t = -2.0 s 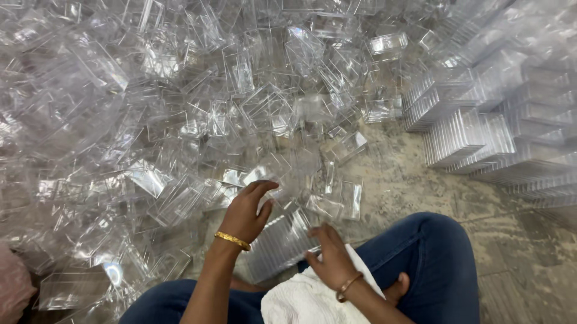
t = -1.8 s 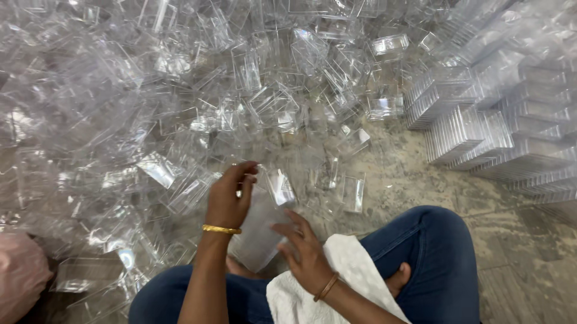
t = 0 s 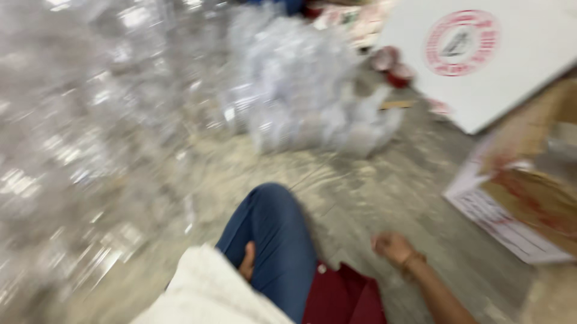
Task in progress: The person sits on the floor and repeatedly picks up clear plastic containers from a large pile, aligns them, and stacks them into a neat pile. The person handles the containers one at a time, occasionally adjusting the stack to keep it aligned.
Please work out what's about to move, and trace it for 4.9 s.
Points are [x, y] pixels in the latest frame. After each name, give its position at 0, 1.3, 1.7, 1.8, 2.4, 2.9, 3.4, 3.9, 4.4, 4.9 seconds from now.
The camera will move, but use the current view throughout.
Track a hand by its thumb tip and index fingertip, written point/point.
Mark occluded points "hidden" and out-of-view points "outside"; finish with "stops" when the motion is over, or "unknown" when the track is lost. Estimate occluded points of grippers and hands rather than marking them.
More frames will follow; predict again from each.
left hand: [89, 304]/[71, 301] [117, 264]/[94, 273] [97, 287]/[69, 292] [103, 301]/[71, 301] outside [23, 318]/outside [89, 209]/[59, 184] [91, 144]/[77, 130] [102, 167]/[89, 154] [102, 182]/[102, 167]
right hand: [371, 235]/[370, 241] [264, 217]/[270, 224] [276, 200]/[280, 205] [298, 196]/[301, 199] [236, 172]/[234, 158] [203, 215]/[198, 197] [198, 237]/[204, 230] [190, 243]/[198, 239] [164, 189]/[141, 166] [160, 168]/[163, 133]

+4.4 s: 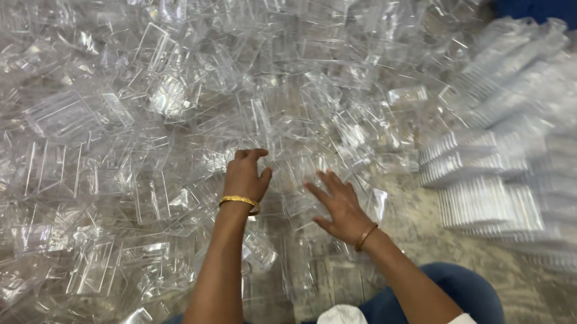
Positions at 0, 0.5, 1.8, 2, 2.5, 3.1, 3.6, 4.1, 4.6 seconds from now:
stack of nested clear plastic containers: hidden hidden [261, 174] [266, 192] [300, 211] [290, 214] [292, 222] [291, 207] [296, 217]
clear plastic container: hidden [330, 175] [316, 195] [323, 187] [304, 197] [292, 177] hidden hidden hidden
left hand: [271, 171]/[266, 151] [262, 179]/[268, 164] [251, 161]/[240, 149] [238, 169]/[237, 157] [289, 186]/[276, 167] [270, 179]/[276, 191] [284, 186]/[284, 170] [278, 178]/[271, 181] [292, 180]/[286, 171]
right hand: [315, 220]/[306, 187] [328, 205]/[343, 161] [342, 182]/[335, 186] [351, 175]/[340, 180] [332, 192]/[323, 185] [312, 192]/[314, 179] [338, 218]/[329, 214] [322, 207]/[325, 166] [353, 184]/[356, 166]

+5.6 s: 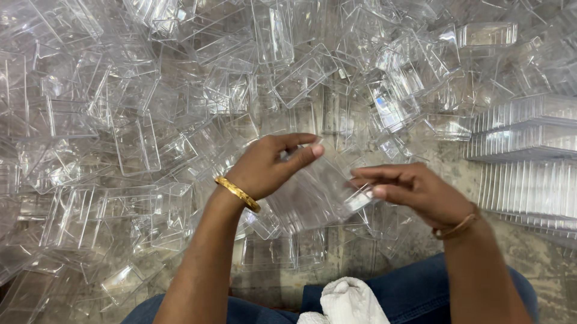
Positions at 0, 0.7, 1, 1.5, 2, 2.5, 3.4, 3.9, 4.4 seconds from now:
stack of nested clear plastic containers: [308, 191] [316, 198] [313, 181] [323, 196] [339, 202] [311, 164] [280, 102] [314, 124] [284, 148]
clear plastic container: hidden hidden hidden [393, 135] [361, 180] hidden hidden hidden hidden
clear plastic container: hidden hidden hidden hidden hidden hidden [369, 148] [325, 104] hidden
left hand: [322, 153]/[310, 140] [326, 145]/[331, 131] [309, 128]/[317, 125] [318, 141]/[326, 135] [337, 160]/[345, 130] [297, 124]/[282, 96] [222, 92]/[219, 73] [279, 115]/[270, 103] [243, 98]/[246, 79]
right hand: [373, 191]/[355, 173] [367, 206]/[353, 188] [393, 164]/[394, 153] [416, 148]/[413, 139] [373, 173]/[366, 171] [386, 156]/[391, 144] [368, 173]/[378, 142] [370, 154]/[364, 142] [347, 176]/[351, 152]

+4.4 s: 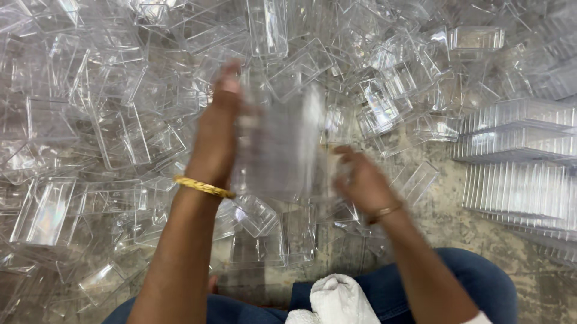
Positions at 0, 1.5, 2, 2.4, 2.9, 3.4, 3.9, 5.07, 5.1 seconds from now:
stack of nested clear plastic containers: [278, 144] [253, 106] [330, 152] [342, 131] [309, 118] [331, 139] [403, 158] [509, 180] [515, 181]
left hand: [238, 91]/[240, 73] [239, 81]/[238, 64] [288, 114]/[287, 100] [300, 119]/[283, 89] [324, 130]/[277, 87] [273, 108]/[280, 83] [320, 140]/[322, 121] [322, 162]/[310, 143] [321, 163]/[309, 144]
right hand: [338, 174]/[342, 150] [378, 174]/[392, 124] [341, 192]/[369, 116] [346, 179]/[381, 117] [318, 195]/[359, 137] [357, 187]/[387, 114] [437, 188]/[451, 146] [461, 171]/[463, 162] [469, 165]/[470, 156]

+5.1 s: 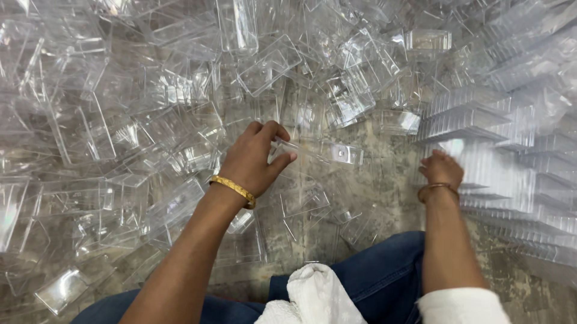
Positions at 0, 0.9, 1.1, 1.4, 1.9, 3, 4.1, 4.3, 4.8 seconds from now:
stack of nested clear plastic containers: [467, 168] [457, 161] stops
clear plastic container: [296, 159] [293, 98] [284, 104] [291, 116] hidden hidden hidden hidden hidden
short stack of clear plastic containers: hidden [351, 92] [373, 88] [295, 116] [361, 91] [272, 146] [326, 128] [329, 127] [367, 102]
small stack of clear plastic containers: hidden hidden hidden hidden hidden hidden [246, 144] [251, 139] [265, 146]
left hand: [294, 156]/[282, 138] [287, 121]/[258, 76] [277, 124]/[254, 76] [287, 141]/[258, 90] [229, 116]/[204, 70] [243, 108]/[246, 109] [233, 96]/[223, 105] [228, 93]/[232, 107] [234, 93]/[257, 102]
right hand: [429, 157]/[430, 149] [358, 130]/[357, 116] [369, 127]/[389, 97] [318, 156]/[318, 123] [372, 137]/[375, 108] [280, 194]/[292, 138] [336, 155]/[328, 125] [341, 151]/[334, 124] [355, 132]/[389, 101]

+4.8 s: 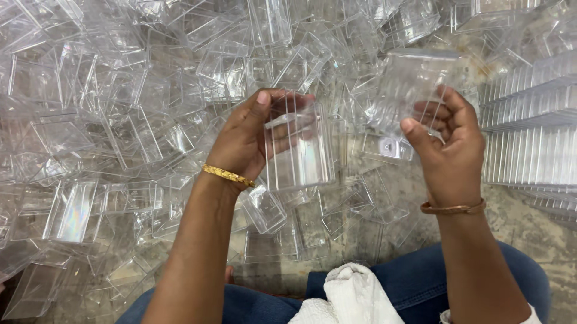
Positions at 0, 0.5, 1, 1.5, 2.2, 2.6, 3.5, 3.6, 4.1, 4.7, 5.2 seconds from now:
short stack of clear plastic containers: [415, 92] [368, 137] [358, 189] [358, 189] [366, 180] [394, 165] stops
small stack of clear plastic containers: [298, 146] [340, 128] [233, 78] [303, 71] [306, 97] [307, 108] [307, 113] [305, 114] [309, 156] [312, 152] [323, 170]
clear plastic container: [273, 243] [273, 243] [278, 248] [284, 260] [294, 249] [295, 251] hidden hidden hidden hidden hidden
clear plastic container: hidden hidden hidden hidden hidden hidden hidden hidden hidden [430, 140] [399, 140]
left hand: [263, 93]/[289, 99] [335, 143]/[325, 103] [211, 67]/[197, 39] [300, 85]/[262, 53] [306, 87]/[279, 57] [304, 88]/[282, 61] [311, 94]/[283, 64] [311, 94]/[285, 66] [317, 125]/[303, 115] [312, 123]/[307, 113] [333, 139]/[315, 130]
right hand: [399, 126]/[444, 86] [367, 159]/[399, 99] [286, 258]/[292, 233] [307, 275]/[306, 231] [371, 196]/[374, 165] [310, 282]/[300, 244] [307, 267]/[306, 265] [312, 257]/[309, 249] [403, 151]/[401, 144] [423, 137]/[427, 126] [431, 144]/[427, 138]

